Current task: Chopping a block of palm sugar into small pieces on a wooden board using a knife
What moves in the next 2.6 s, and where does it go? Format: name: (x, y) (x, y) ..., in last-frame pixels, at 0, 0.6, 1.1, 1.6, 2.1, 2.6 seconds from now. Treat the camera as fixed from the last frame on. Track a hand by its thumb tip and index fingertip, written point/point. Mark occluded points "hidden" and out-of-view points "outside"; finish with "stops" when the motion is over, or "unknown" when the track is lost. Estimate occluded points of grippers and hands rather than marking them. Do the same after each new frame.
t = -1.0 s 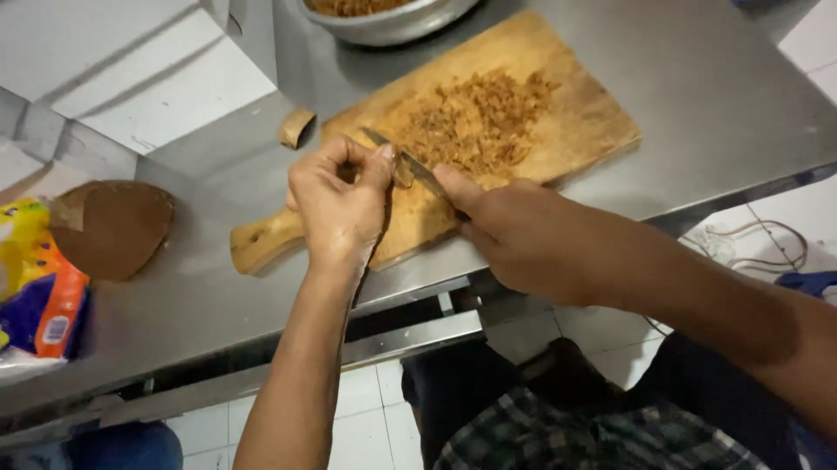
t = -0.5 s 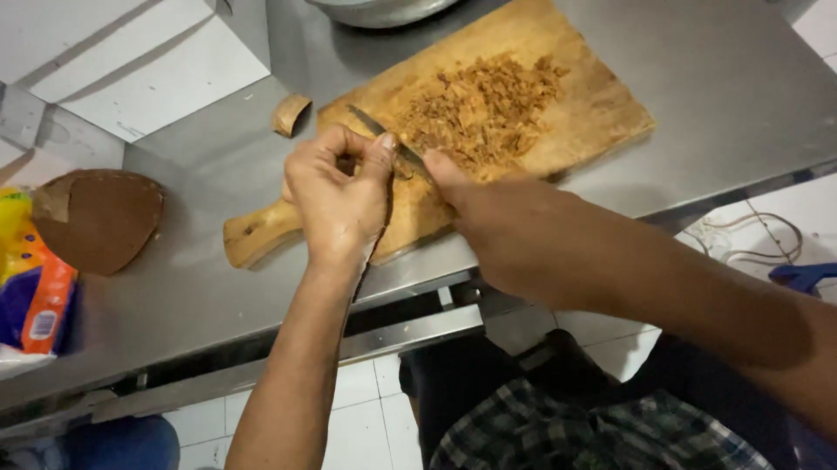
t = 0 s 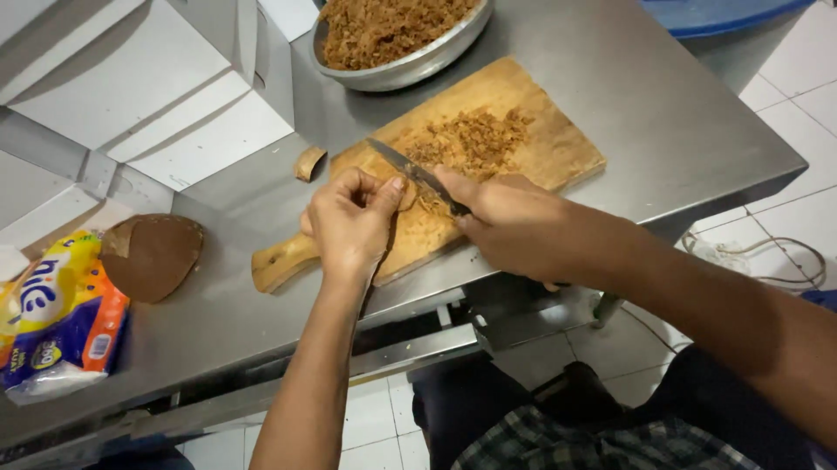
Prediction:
black-handled kitchen knife: (425, 179) (416, 188) (417, 192) (414, 188) (411, 197) (420, 200)
right hand: (466, 218)/(434, 160) (504, 269)/(435, 189) (488, 250)/(432, 181) (487, 248)/(430, 181) (445, 238)/(425, 183) (452, 235)/(429, 181)

